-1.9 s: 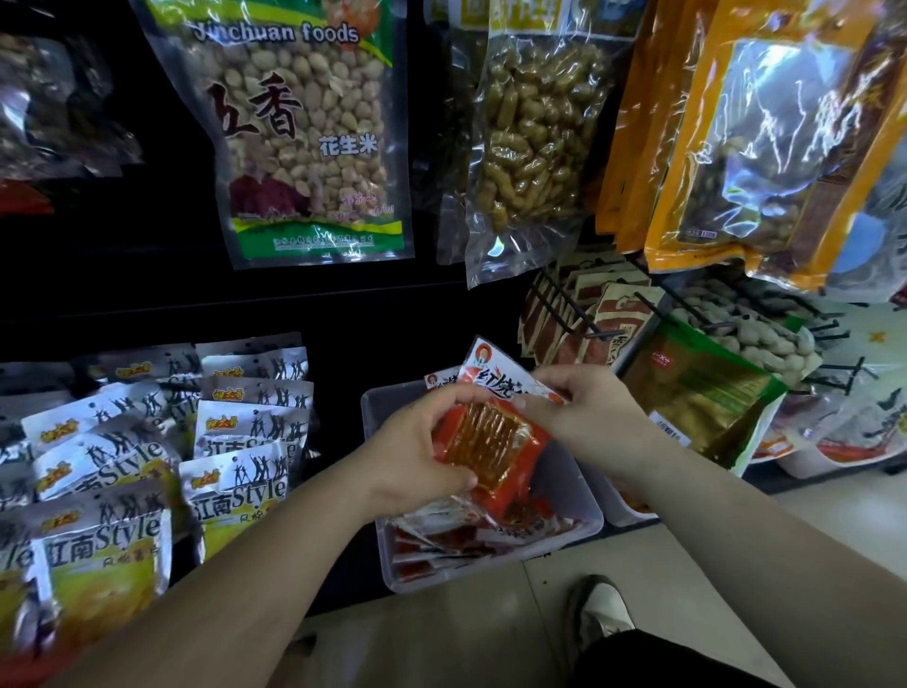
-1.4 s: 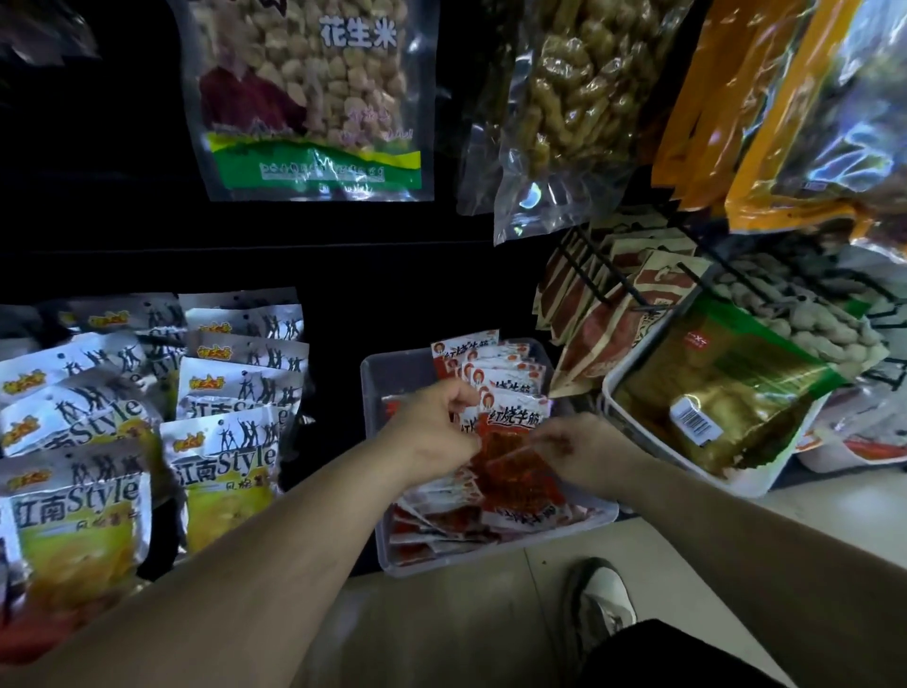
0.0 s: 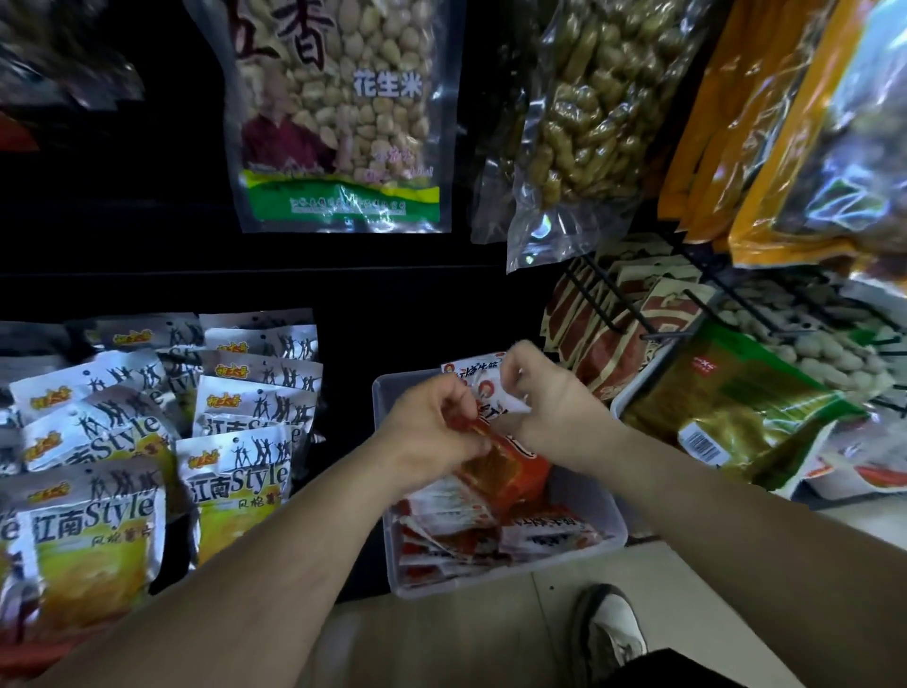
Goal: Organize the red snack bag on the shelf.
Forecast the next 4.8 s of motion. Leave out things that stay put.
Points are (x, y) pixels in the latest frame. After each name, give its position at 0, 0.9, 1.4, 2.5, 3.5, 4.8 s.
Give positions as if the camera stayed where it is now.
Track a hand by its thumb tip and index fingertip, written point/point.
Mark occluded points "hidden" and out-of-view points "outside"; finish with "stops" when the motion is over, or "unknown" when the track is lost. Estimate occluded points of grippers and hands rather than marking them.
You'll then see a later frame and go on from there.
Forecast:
red snack packet with white label: (499, 460) (532, 448) (534, 392) (527, 436) (550, 410) (511, 412)
left hand: (484, 446)/(472, 421) (514, 420)/(518, 349) (524, 443)/(517, 364) (497, 387)/(507, 357) (519, 430)/(521, 350) (447, 454)/(458, 425)
right hand: (495, 418)/(509, 386) (548, 399)/(564, 314) (546, 456)/(556, 350) (550, 427)/(568, 318) (578, 385)/(608, 311) (504, 444)/(490, 410)

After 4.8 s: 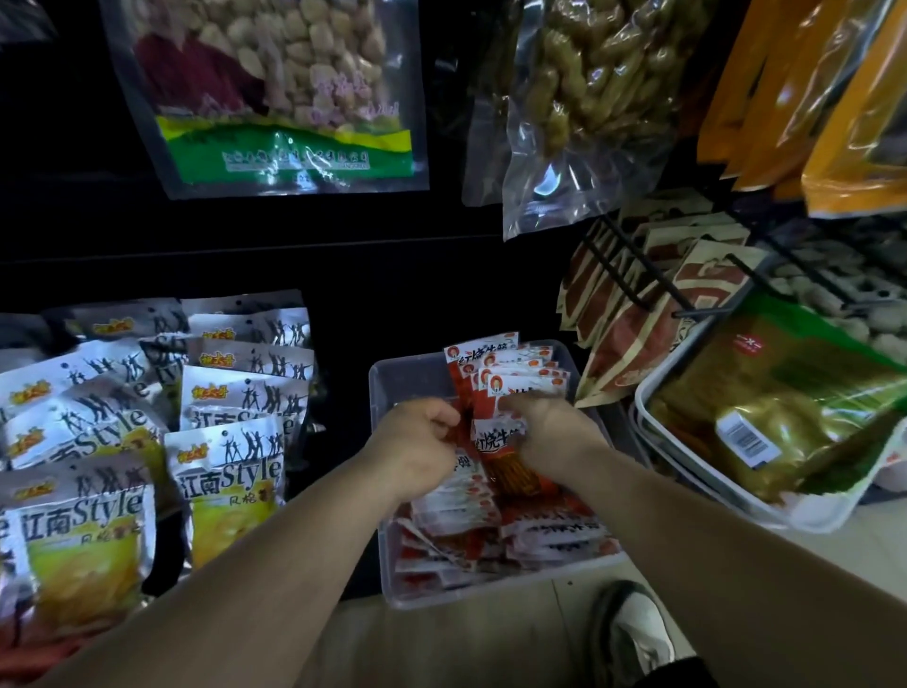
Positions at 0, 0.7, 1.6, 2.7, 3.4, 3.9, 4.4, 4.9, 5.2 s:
red snack packet with white label: (507, 457) (507, 458) (558, 457) (533, 396) (549, 432) (544, 390) (523, 443) (541, 440) (525, 413)
left hand: (447, 450)/(460, 416) (474, 448)/(471, 402) (519, 399)/(524, 323) (538, 459)/(573, 374) (537, 412)/(530, 322) (537, 451)/(513, 328) (546, 471)/(581, 435) (505, 426)/(491, 349) (504, 486)/(518, 443)
right hand: (514, 435)/(498, 398) (541, 432)/(523, 423) (581, 402)/(585, 332) (567, 401)/(552, 332) (575, 407)/(589, 336) (569, 466)/(572, 341) (555, 395)/(544, 327) (570, 407)/(564, 335) (557, 438)/(559, 449)

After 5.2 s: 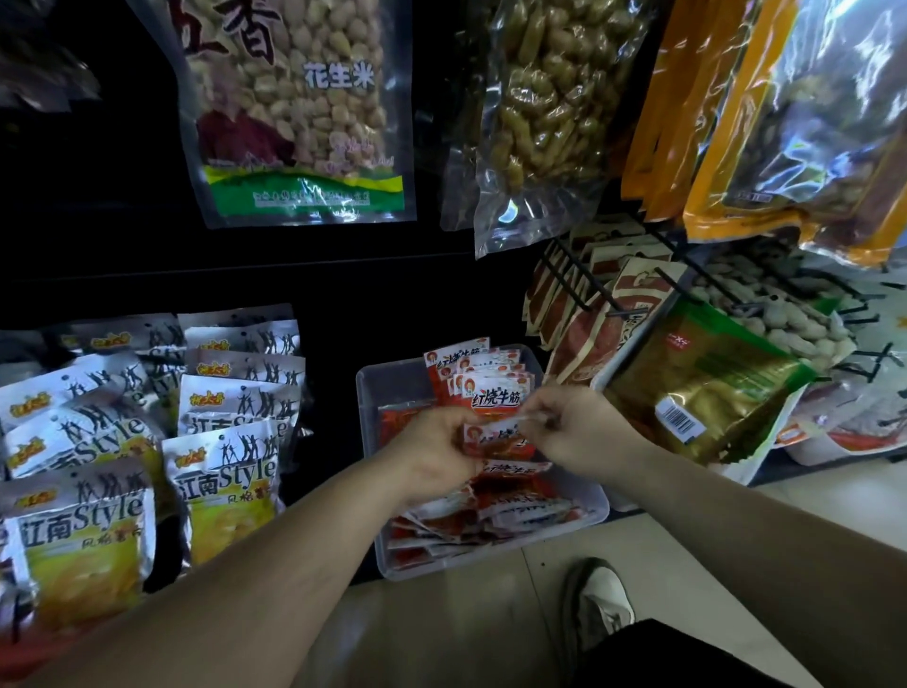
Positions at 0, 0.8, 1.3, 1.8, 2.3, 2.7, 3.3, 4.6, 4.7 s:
red snack packet with white label: (500, 444) (547, 422) (527, 454) (500, 439) (499, 425) (517, 421) (516, 361) (514, 343) (510, 342)
left hand: (482, 465)/(492, 429) (489, 480)/(496, 436) (473, 424)/(482, 399) (481, 407)/(482, 403) (467, 377)/(433, 351) (481, 413)/(486, 322) (500, 400)/(495, 304) (502, 404)/(501, 334) (499, 400)/(498, 330)
right hand: (524, 423)/(526, 431) (582, 396)/(577, 396) (571, 438)/(559, 440) (520, 484)/(524, 490) (508, 400)/(510, 346) (541, 398)/(549, 319) (529, 429)/(531, 318) (536, 405)/(555, 298) (532, 429)/(537, 312)

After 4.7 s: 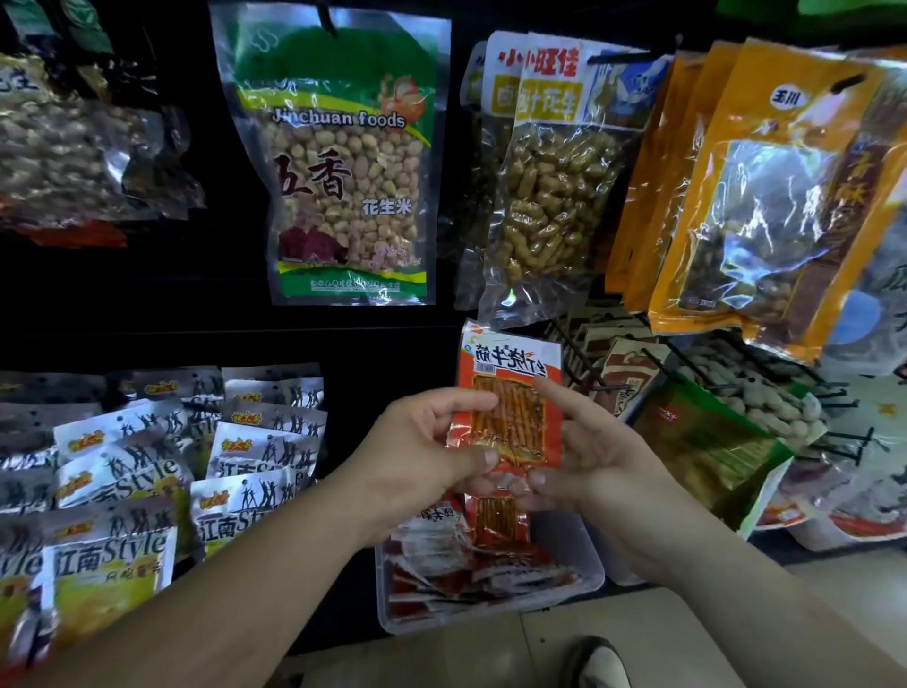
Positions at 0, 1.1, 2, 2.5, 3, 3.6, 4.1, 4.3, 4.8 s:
red snack packet with white label: (507, 407) (499, 477) (499, 490) (497, 497) (497, 497) (497, 497) hidden hidden hidden
red snack packet with white label: hidden hidden hidden hidden hidden hidden (509, 535) (509, 535) (496, 478)
left hand: (496, 457)/(497, 397) (491, 440)/(491, 432) (505, 525)/(506, 524) (474, 569)/(486, 547) (496, 545)/(504, 537) (458, 526)/(479, 507) (444, 503)/(459, 489) (459, 487)/(467, 480) (491, 452)/(499, 446)
right hand: (523, 484)/(529, 384) (532, 448)/(526, 453) (534, 499)/(539, 518) (544, 535)/(522, 542) (521, 530)/(541, 535) (511, 509)/(501, 519) (510, 486)/(492, 458) (507, 480)/(488, 468) (493, 433)/(498, 427)

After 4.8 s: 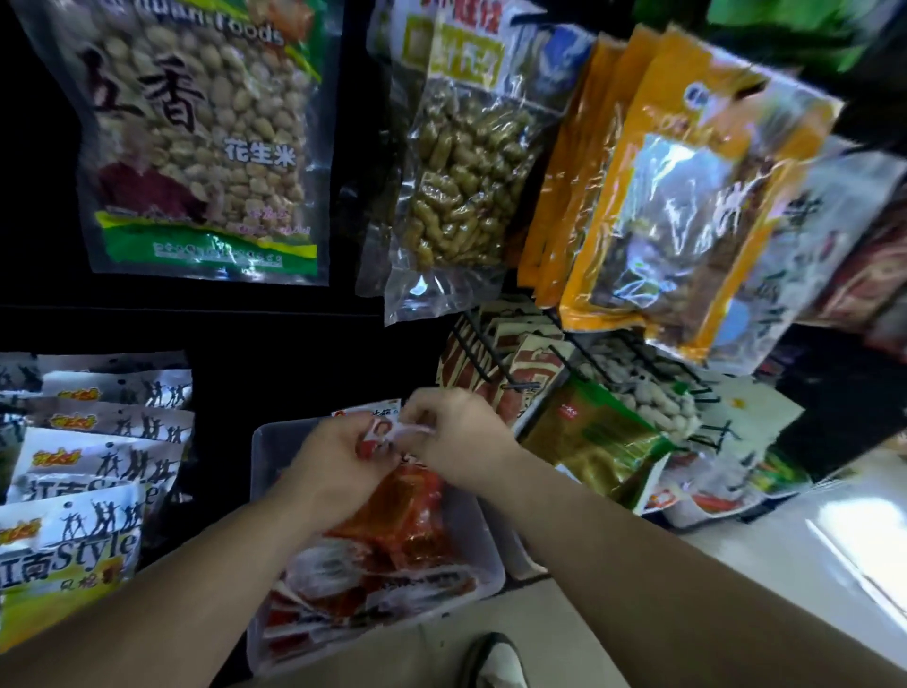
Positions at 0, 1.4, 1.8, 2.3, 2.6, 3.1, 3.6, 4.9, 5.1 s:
red snack packet with white label: (397, 485) (422, 471) (412, 438) (439, 483) (409, 478) (428, 452) (405, 470) (394, 487) (384, 472)
left hand: (393, 455)/(401, 448) (400, 484)/(402, 393) (400, 478)/(393, 386) (401, 461)/(406, 439) (383, 433)/(389, 381) (443, 488)/(439, 408) (384, 480)/(395, 441) (355, 501)/(367, 473) (349, 475)/(358, 452)
right hand: (395, 434)/(401, 428) (451, 453)/(453, 405) (424, 512)/(445, 376) (468, 436)/(450, 386) (446, 460)/(443, 392) (454, 436)/(445, 378) (416, 442)/(446, 364) (377, 508)/(381, 517) (384, 463)/(382, 423)

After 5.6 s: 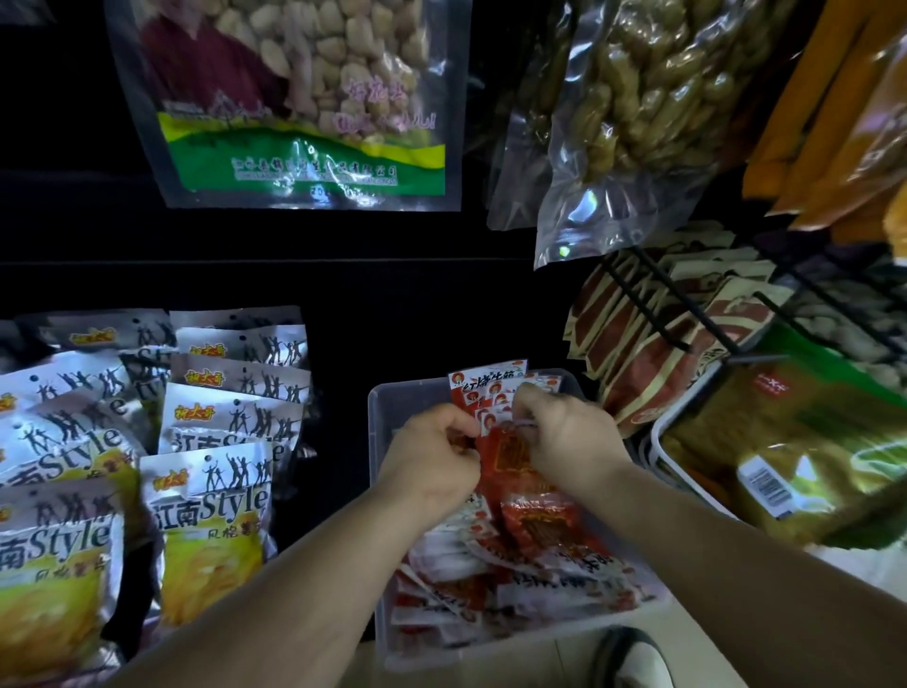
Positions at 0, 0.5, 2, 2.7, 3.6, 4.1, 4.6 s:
red snack packet with white label: (539, 518) (518, 510) (569, 512) (562, 410) (532, 485) stops
left hand: (477, 450)/(484, 434) (498, 467)/(506, 379) (542, 458)/(542, 376) (538, 469)/(525, 380) (458, 461)/(461, 441) (491, 474)/(498, 454) (502, 483)/(504, 452)
right hand: (527, 432)/(523, 419) (556, 456)/(564, 415) (583, 455)/(604, 337) (579, 528)/(582, 351) (562, 456)/(539, 451) (581, 554)/(584, 549) (511, 473)/(519, 515)

